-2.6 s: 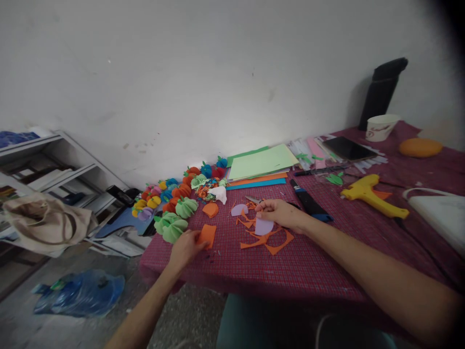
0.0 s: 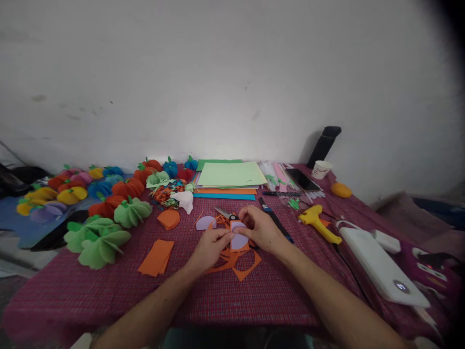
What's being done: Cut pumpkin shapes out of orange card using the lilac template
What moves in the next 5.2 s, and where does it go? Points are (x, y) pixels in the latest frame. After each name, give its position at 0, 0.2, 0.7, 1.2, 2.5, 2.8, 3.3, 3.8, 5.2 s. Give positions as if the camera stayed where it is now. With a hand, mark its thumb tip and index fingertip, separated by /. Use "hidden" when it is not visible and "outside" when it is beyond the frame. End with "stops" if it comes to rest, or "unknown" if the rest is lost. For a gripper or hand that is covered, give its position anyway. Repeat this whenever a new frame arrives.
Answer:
orange card piece: (232, 235) (230, 234) (230, 232) (230, 233) (239, 224) (238, 226) (237, 233) (232, 224) (229, 228)
left hand: (234, 234)/(227, 247) (232, 232)/(228, 246) (232, 232)/(230, 244) (232, 232)/(228, 245) (233, 230)/(233, 239) (233, 231)/(225, 245) (241, 248)/(229, 255) (233, 232)/(229, 243) (236, 236)/(237, 233)
right hand: (236, 230)/(240, 221) (236, 228)/(241, 218) (236, 227)/(237, 224) (236, 227)/(236, 224) (237, 230)/(238, 215) (237, 232)/(237, 217) (238, 242)/(235, 226) (237, 232)/(236, 220) (236, 240)/(238, 246)

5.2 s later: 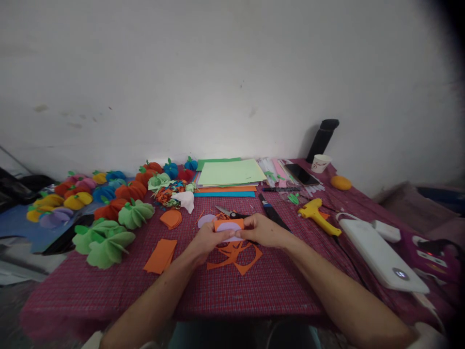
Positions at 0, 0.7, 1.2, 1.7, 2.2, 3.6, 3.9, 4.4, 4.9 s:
lilac paper template: (230, 232) (228, 229) (228, 229) (229, 233) (226, 228) (188, 214) (189, 214) (195, 213) (196, 214)
orange card piece: (229, 225) (227, 222) (227, 222) (227, 224) (223, 221) (180, 206) (182, 207) (188, 207) (189, 207)
black-handled scissors: (231, 214) (231, 214) (231, 214) (231, 214) (231, 214) (227, 223) (219, 229) stops
left hand: (236, 232)/(238, 229) (233, 226)/(233, 226) (233, 227)/(234, 225) (234, 232)/(234, 230) (229, 226)/(227, 225) (185, 208)/(192, 206) (187, 209)/(193, 206) (194, 210)/(197, 208) (194, 212)/(197, 209)
right hand: (236, 236)/(238, 242) (235, 236)/(237, 242) (235, 237)/(238, 242) (238, 241)/(240, 246) (235, 232)/(237, 240) (231, 237)/(225, 224) (222, 245)/(216, 231) (222, 243)/(215, 235) (221, 245)/(216, 239)

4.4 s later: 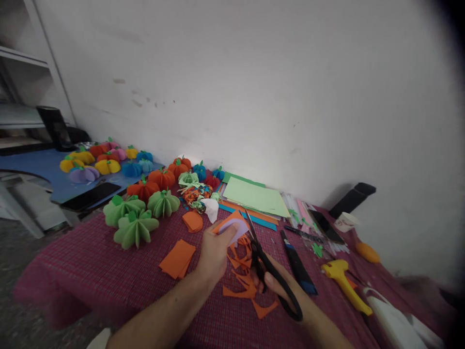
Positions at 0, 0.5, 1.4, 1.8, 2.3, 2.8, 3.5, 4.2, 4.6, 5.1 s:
lilac paper template: (237, 229) (238, 230) (237, 231) (238, 230) (242, 233) (244, 235) (244, 235) (246, 238) (247, 239) (249, 245)
orange card piece: (232, 220) (233, 220) (232, 221) (233, 220) (237, 224) (239, 225) (240, 224) (239, 228) (240, 229) (241, 233)
black-handled scissors: (259, 253) (258, 253) (259, 254) (258, 252) (263, 255) (263, 255) (263, 254) (270, 258) (273, 260) (280, 264)
left hand: (238, 226)/(238, 224) (238, 228)/(239, 226) (239, 227)/(238, 227) (239, 227)/(239, 227) (243, 230)/(244, 231) (244, 232)/(245, 232) (245, 232)/(246, 233) (247, 237)/(247, 236) (250, 238)/(249, 238) (251, 245)/(252, 242)
right hand: (263, 274)/(250, 261) (262, 276)/(250, 265) (260, 276)/(257, 281) (261, 277)/(262, 284) (268, 277)/(261, 278) (268, 275)/(264, 281) (267, 275)/(261, 280) (277, 278)/(277, 287) (283, 280)/(271, 281) (288, 287)/(276, 283)

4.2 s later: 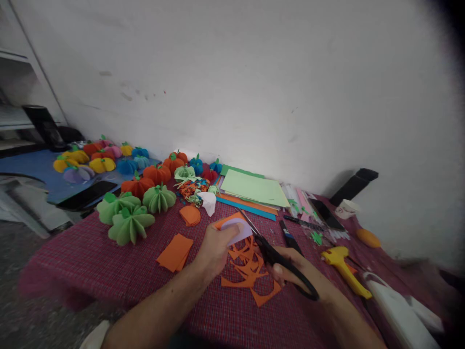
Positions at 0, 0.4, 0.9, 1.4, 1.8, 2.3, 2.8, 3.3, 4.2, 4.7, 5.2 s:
lilac paper template: (242, 229) (243, 230) (245, 236) (249, 243) (250, 243) (250, 244) (251, 246) (252, 252) (252, 259) stops
orange card piece: (235, 219) (235, 221) (236, 225) (238, 231) (238, 231) (237, 232) (239, 233) (241, 237) (241, 243) (242, 245) (243, 246)
black-handled scissors: (266, 248) (270, 250) (277, 254) (279, 259) (277, 258) (276, 258) (279, 259) (283, 262) (285, 264) (286, 264) (293, 266)
left hand: (243, 228)/(243, 227) (245, 229)/(244, 229) (247, 236)/(248, 232) (251, 243)/(253, 240) (253, 244)/(255, 240) (253, 243)/(253, 240) (253, 247)/(251, 244) (255, 251)/(252, 250) (252, 259)/(251, 255) (252, 260)/(254, 258) (252, 263)/(256, 260)
right hand: (274, 268)/(274, 276) (279, 270)/(268, 271) (285, 275)/(274, 272) (292, 282)/(271, 272) (286, 278)/(266, 265) (286, 277)/(271, 273) (290, 279)/(277, 276) (294, 285)/(273, 264) (296, 286)/(275, 268) (298, 289)/(279, 274) unknown

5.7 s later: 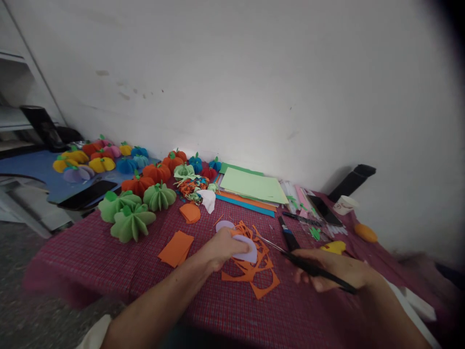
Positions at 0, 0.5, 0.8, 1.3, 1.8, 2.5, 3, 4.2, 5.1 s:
lilac paper template: (249, 250) (252, 252) (249, 253) (251, 255) (244, 218) (235, 222) (229, 221) (233, 227) (232, 226)
orange card piece: (240, 237) (245, 239) (245, 232) (246, 220) (247, 208) (239, 210) (235, 211) stops
black-handled scissors: (296, 261) (270, 233) (257, 234) (256, 234) (266, 209) (257, 215) (277, 256) (252, 243) (251, 242)
right hand: (317, 291)/(290, 265) (261, 248)/(260, 226) (256, 248)/(249, 228) (256, 250)/(247, 231) (251, 222)/(259, 208) (240, 225)/(249, 211) (281, 283)/(270, 265) (247, 261)/(250, 263) (245, 258)/(247, 260)

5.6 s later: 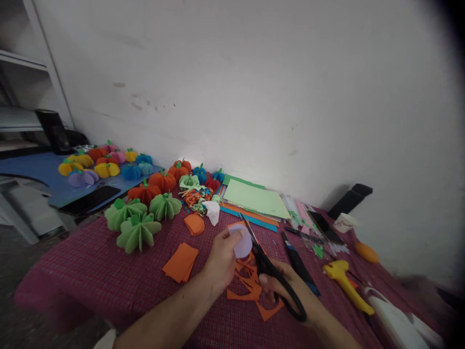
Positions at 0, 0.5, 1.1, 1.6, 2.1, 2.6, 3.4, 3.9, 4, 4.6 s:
lilac paper template: (242, 240) (244, 244) (251, 252) (250, 252) (251, 253) (252, 257) (256, 264) (256, 266) (257, 266) (257, 270)
black-handled scissors: (262, 260) (271, 262) (275, 267) (274, 266) (276, 267) (280, 268) (285, 273) (286, 273) (288, 272) (296, 271)
left hand: (247, 232)/(246, 232) (250, 237)/(248, 235) (257, 246)/(256, 244) (257, 247)/(256, 243) (258, 247)/(256, 245) (260, 252)/(258, 249) (264, 260)/(262, 258) (264, 261)/(263, 258) (264, 262)/(262, 259) (265, 267)/(264, 264)
right hand: (260, 277)/(265, 286) (271, 282)/(274, 287) (280, 288)/(278, 291) (277, 288)/(273, 286) (280, 286)/(277, 289) (286, 291)/(290, 296) (293, 297)/(284, 294) (293, 295)/(280, 287) (295, 295)/(282, 288) (303, 292)/(294, 290)

